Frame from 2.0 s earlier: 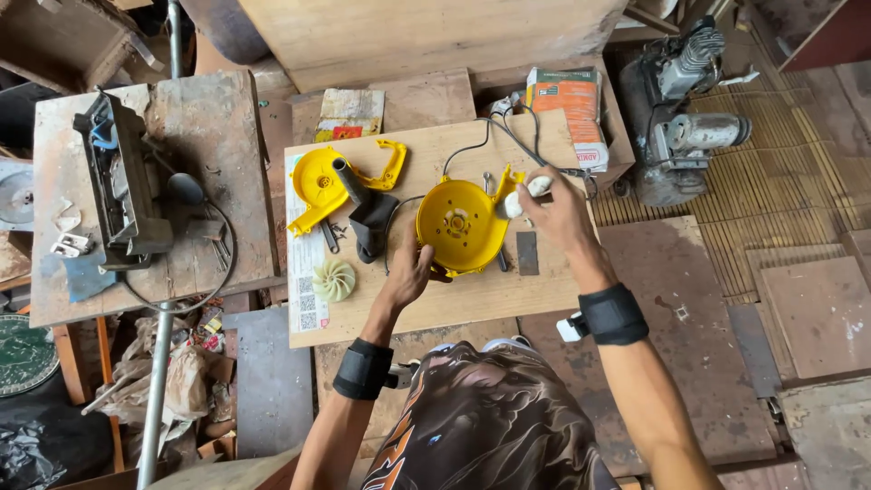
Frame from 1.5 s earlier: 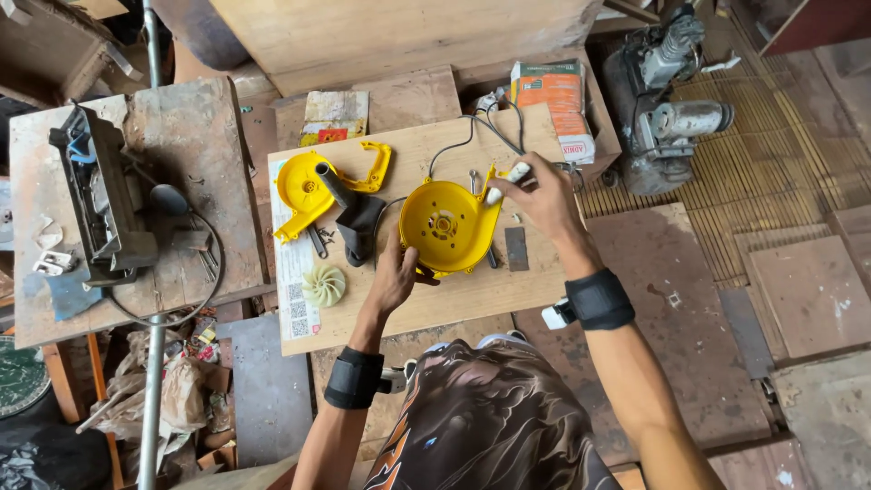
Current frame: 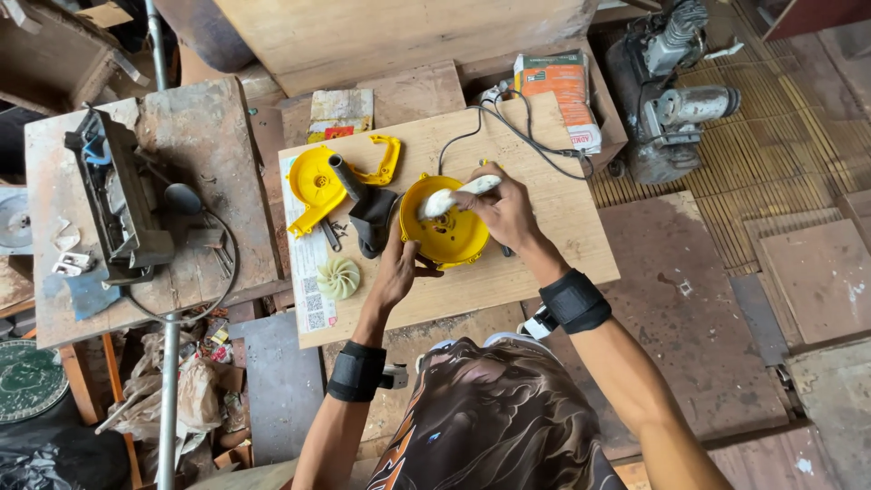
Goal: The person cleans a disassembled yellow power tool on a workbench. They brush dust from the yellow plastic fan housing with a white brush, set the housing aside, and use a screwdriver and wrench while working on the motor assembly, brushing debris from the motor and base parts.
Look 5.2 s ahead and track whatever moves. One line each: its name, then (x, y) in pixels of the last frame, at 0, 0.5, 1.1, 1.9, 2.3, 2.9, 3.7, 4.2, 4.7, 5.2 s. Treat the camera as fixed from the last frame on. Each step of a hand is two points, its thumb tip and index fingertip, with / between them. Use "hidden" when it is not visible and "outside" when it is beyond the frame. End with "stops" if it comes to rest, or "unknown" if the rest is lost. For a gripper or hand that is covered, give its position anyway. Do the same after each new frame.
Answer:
yellow fan housing with vented centre: (444, 222) (445, 208) (442, 207) (436, 209) (431, 209) (435, 212) (470, 200) (455, 186) (349, 251) (288, 246)
white paintbrush: (456, 196) (470, 201) (473, 200) (453, 197) (442, 203) (454, 194) (508, 180) (588, 130) (535, 230) (540, 235)
left hand: (414, 241)/(407, 204) (417, 231)/(405, 200) (421, 239)/(406, 205) (420, 241)/(400, 204) (413, 240)/(394, 205) (414, 242)/(396, 203) (454, 232)/(434, 198) (449, 220)/(424, 196) (350, 287)/(330, 271) (284, 280)/(276, 267)
right hand: (456, 199)/(467, 190) (465, 206)/(479, 198) (469, 201)/(483, 193) (443, 204)/(446, 186) (431, 213)/(433, 196) (448, 198)/(450, 188) (495, 189)/(495, 176) (567, 145)/(558, 149) (527, 234)/(526, 220) (513, 198)/(514, 194)

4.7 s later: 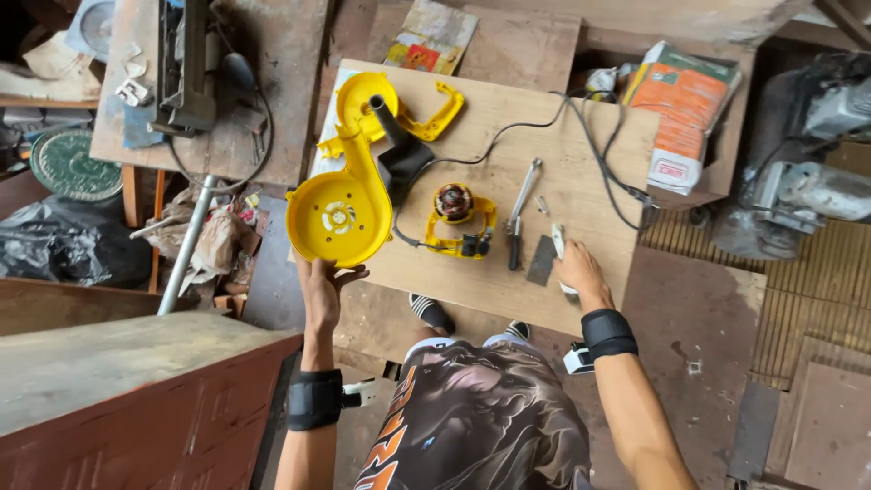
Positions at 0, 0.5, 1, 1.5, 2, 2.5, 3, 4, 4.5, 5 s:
yellow fan housing with vented centre: (339, 216) (296, 177) (289, 177) (337, 203) (454, 206) (516, 222) (525, 227) (536, 232) (532, 238) (538, 242)
small metal bolt: (542, 206) (542, 206) (552, 216) (546, 223) (555, 180) (523, 224) (536, 231) stops
left hand: (323, 255)/(314, 229) (277, 212)/(278, 194) (265, 209)/(270, 191) (315, 236)/(315, 214) (425, 240)/(415, 203) (483, 245)/(473, 202) (492, 252)/(480, 210) (502, 258)/(494, 215) (498, 263)/(489, 219) (506, 265)/(498, 220)
right hand: (555, 256)/(564, 241) (552, 219)/(558, 214) (551, 228)/(558, 226) (545, 228)/(550, 226) (562, 188)/(555, 177) (533, 239)/(532, 223) (546, 249)/(544, 232) (556, 254)/(554, 238) stops

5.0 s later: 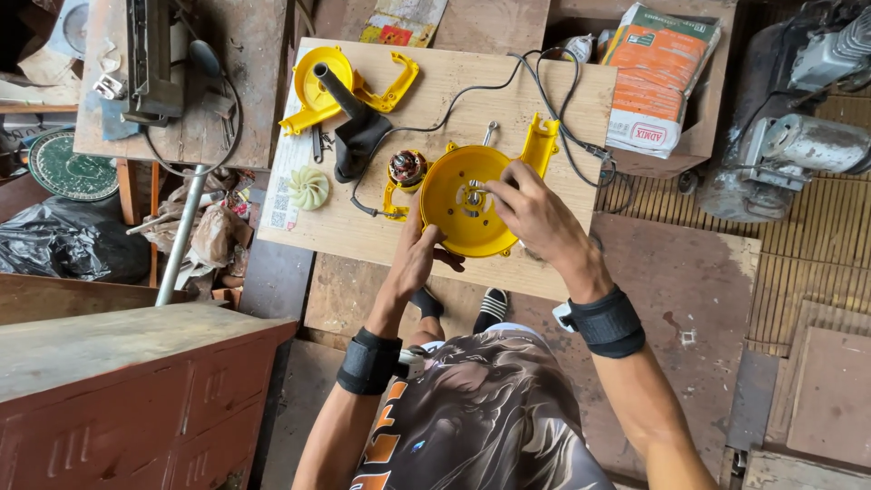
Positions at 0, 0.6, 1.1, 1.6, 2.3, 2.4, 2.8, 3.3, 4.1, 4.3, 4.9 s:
yellow fan housing with vented centre: (474, 199) (474, 199) (473, 200) (478, 200) (482, 200) (472, 196) (406, 209) (330, 202) (247, 202) (237, 219) (226, 231)
white paintbrush: (534, 238) (534, 238) (534, 238) (534, 238) (534, 238) (534, 238) (529, 223) (524, 207) (196, 191) (168, 211) (192, 239)
small metal bolt: (478, 188) (473, 186) (475, 186) (472, 188) (476, 184) (495, 164) (499, 179) (493, 189) stops
left hand: (439, 225)/(431, 180) (442, 223)/(435, 180) (440, 225)/(433, 180) (444, 224)/(438, 180) (449, 224)/(441, 178) (434, 223)/(424, 179) (380, 239)/(373, 206) (305, 230)/(305, 210) (235, 238)/(225, 205) (227, 255)/(216, 226) (221, 264)/(208, 241)
right hand: (491, 204)/(487, 189) (486, 209)/(479, 189) (495, 201)/(490, 186) (493, 205)/(489, 189) (495, 210)/(486, 194) (507, 192)/(505, 181) (508, 192)/(510, 186) (512, 209)/(527, 190) (200, 192)/(208, 180) (172, 202)/(181, 190) (193, 242)/(200, 230)

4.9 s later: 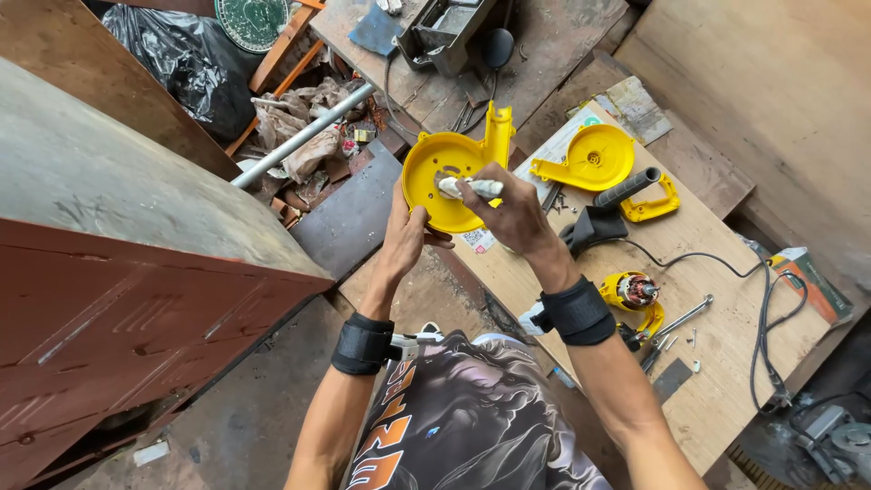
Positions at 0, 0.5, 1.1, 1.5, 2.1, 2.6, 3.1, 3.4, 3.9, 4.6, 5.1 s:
yellow fan housing with vented centre: (450, 181) (437, 182) (400, 175) (404, 157) (430, 121) (425, 130) (439, 154) (483, 185) (576, 256) (607, 249) (503, 218)
white paintbrush: (470, 188) (469, 167) (417, 171) (425, 140) (445, 114) (454, 133) (493, 197) (667, 295) (638, 369) (599, 370) (599, 370)
wooden-handled screwdriver: hidden hidden (699, 394) (699, 394) (699, 394) (699, 394) (699, 394) (699, 394) (699, 394) (744, 394) (759, 377)
left hand: (419, 206)/(413, 167) (408, 209)/(398, 172) (377, 202)/(367, 167) (378, 185)/(368, 150) (398, 148)/(392, 112) (390, 148)/(396, 111) (396, 164)/(412, 139) (441, 191)/(459, 164) (540, 244)/(545, 221) (569, 241)/(566, 223) (464, 218)/(465, 199)
right hand: (464, 189)/(478, 183) (466, 165)/(481, 163) (408, 178)/(419, 165) (415, 147)/(426, 136) (442, 113)/(453, 103) (439, 140)/(453, 131) (471, 202)/(487, 204) (650, 289)/(666, 288) (602, 376)/(633, 359) (632, 376)/(652, 383) (644, 369)/(657, 372)

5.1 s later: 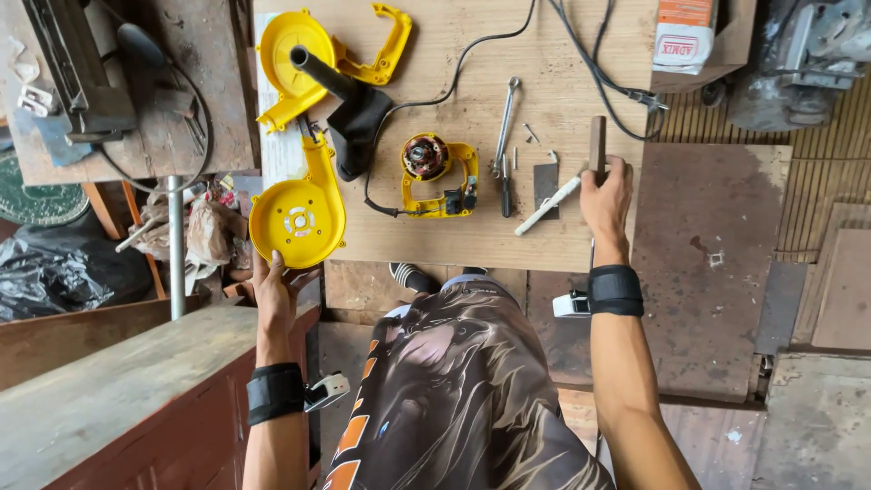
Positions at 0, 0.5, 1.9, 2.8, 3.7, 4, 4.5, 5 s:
yellow fan housing with vented centre: (298, 220) (320, 220) (319, 169) (307, 178) stops
wooden-handled screwdriver: (597, 174) (563, 149) (296, 237) (250, 206) (281, 151) (289, 151) (285, 151) (254, 148)
left hand: (274, 252)/(267, 229) (303, 249)/(300, 236) (302, 199)/(293, 186) (345, 201)/(347, 190) (456, 225)/(452, 193) stops
right hand: (588, 172)/(607, 158) (601, 155)/(623, 147) (538, 197)/(567, 185) (486, 213)/(521, 191) (467, 208)/(483, 190) (468, 209)/(486, 190) (466, 209)/(484, 188) (451, 213)/(469, 179)

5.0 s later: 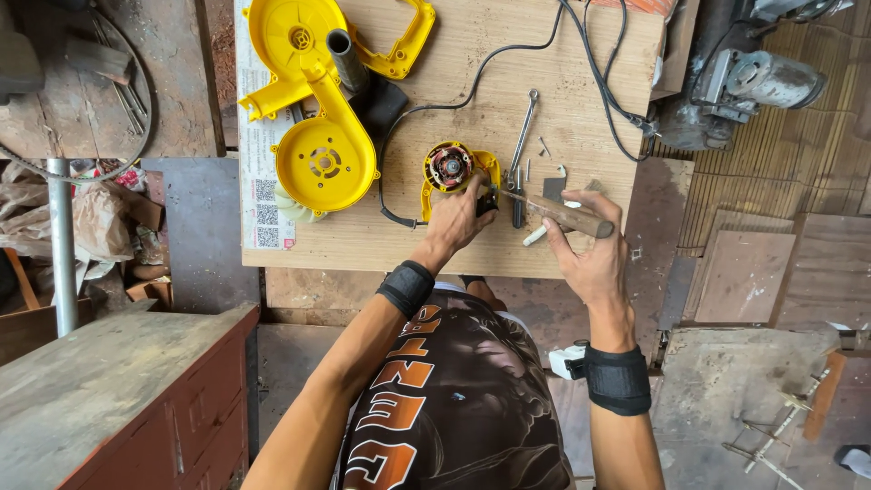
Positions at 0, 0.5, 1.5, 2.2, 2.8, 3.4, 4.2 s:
wooden-handled screwdriver: (555, 210) (537, 201) (539, 197) (544, 198) (537, 199) (542, 204) (545, 204)
right hand: (546, 223)/(581, 193) (538, 213)/(559, 190) (556, 206)/(565, 168) (549, 201)/(571, 185) (539, 206)/(553, 156) (541, 213)/(563, 198) (546, 207)/(571, 195)

